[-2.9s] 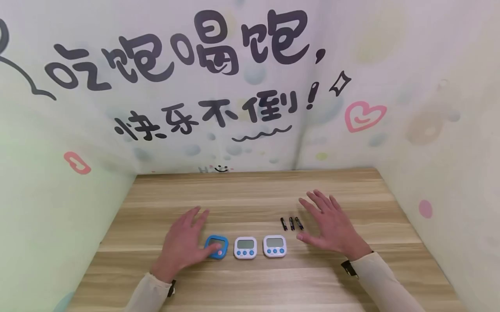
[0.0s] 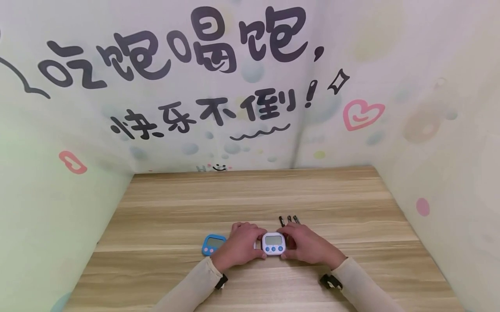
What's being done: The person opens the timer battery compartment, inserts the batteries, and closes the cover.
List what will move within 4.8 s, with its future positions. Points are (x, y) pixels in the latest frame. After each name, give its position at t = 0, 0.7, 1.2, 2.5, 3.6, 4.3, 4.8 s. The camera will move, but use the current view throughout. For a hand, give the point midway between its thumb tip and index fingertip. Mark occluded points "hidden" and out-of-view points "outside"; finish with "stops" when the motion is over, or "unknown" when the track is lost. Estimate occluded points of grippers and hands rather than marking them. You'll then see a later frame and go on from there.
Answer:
white digital timer: (273, 244) (271, 234) (269, 232) (267, 230) stops
white battery cover: hidden hidden hidden hidden (268, 238) (268, 240) (272, 226)
left hand: (267, 245) (263, 234) (262, 232) (260, 228) (260, 227) (260, 230) (255, 224)
right hand: (277, 245) (275, 233) (274, 232) (273, 228) (275, 232) (271, 229) (270, 228)

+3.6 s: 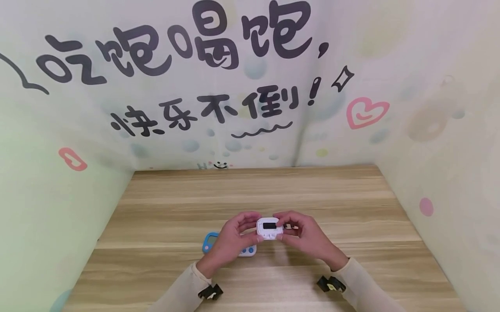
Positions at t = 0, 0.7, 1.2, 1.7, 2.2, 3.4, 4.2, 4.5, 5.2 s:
white digital timer: (270, 228) (269, 229) (267, 229) (267, 234) (269, 236) (259, 233) (257, 234) stops
white battery cover: (270, 237) (269, 239) (274, 225) (275, 233) (277, 236) (283, 239) (285, 248) stops
right hand: (276, 231) (272, 228) (272, 227) (270, 231) (268, 234) (278, 236) (280, 243) (279, 245) (280, 220)

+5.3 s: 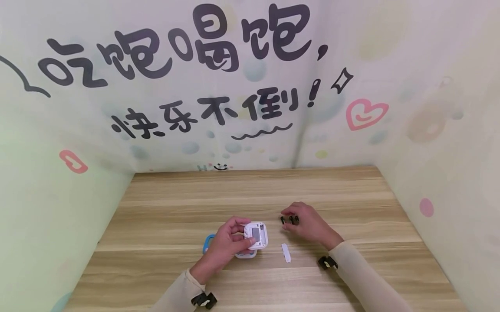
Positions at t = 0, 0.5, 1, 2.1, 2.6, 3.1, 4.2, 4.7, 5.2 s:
white digital timer: (255, 235) (256, 235) (258, 236) (262, 235) (263, 235) (263, 235) stops
black battery: (283, 221) (283, 222) (283, 221) (275, 230) (272, 238) stops
left hand: (253, 231) (253, 231) (255, 231) (258, 230) (260, 230) (260, 230) stops
right hand: (281, 221) (281, 223) (280, 222) (272, 231) (269, 240) (269, 240) (268, 238) stops

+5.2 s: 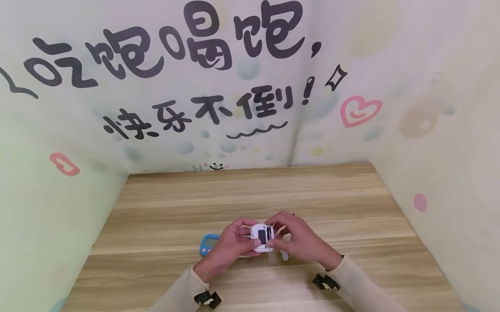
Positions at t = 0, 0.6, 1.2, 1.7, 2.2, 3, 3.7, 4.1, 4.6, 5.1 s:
white battery cover: (284, 256) (284, 256) (284, 251) (285, 252) (285, 245) (277, 236) (275, 240) (275, 239) (274, 238) (274, 234)
right hand: (265, 234) (276, 237) (281, 252) (282, 254) (281, 244) (274, 231) (273, 235) stops

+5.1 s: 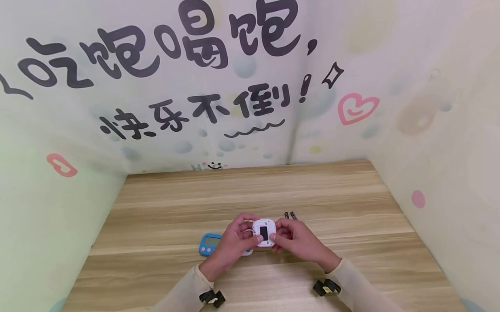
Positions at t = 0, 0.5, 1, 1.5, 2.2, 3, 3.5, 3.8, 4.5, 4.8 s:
white digital timer: (264, 233) (269, 224) (268, 222) (267, 225) (268, 235) (269, 243) stops
white digital timer: (246, 252) (246, 252) (246, 252) (246, 252) (246, 252) (246, 252) (246, 252) (246, 252) (240, 243) (241, 243)
left hand: (260, 228) (259, 223) (258, 223) (259, 226) (265, 235) (266, 244) (261, 239) (251, 238) (235, 245) (236, 245)
right hand: (269, 235) (271, 224) (269, 226) (269, 228) (270, 234) (271, 243) (268, 238) (258, 235) (243, 243) (243, 245)

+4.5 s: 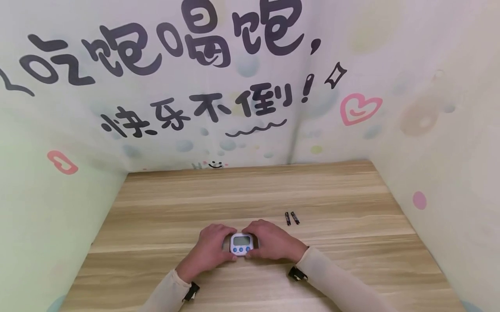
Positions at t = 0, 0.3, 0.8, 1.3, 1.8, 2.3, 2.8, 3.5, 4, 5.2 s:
white digital timer: (241, 244) (242, 244) (242, 240) (247, 233) (251, 232) (256, 232) (256, 229) (256, 224) (254, 225) (256, 229)
left hand: (236, 244) (236, 245) (238, 241) (244, 234) (248, 233) (250, 229) (250, 226) stops
right hand: (243, 243) (243, 245) (245, 240) (251, 233) (258, 230) (260, 230) (262, 227) (262, 228) (260, 224) (259, 228)

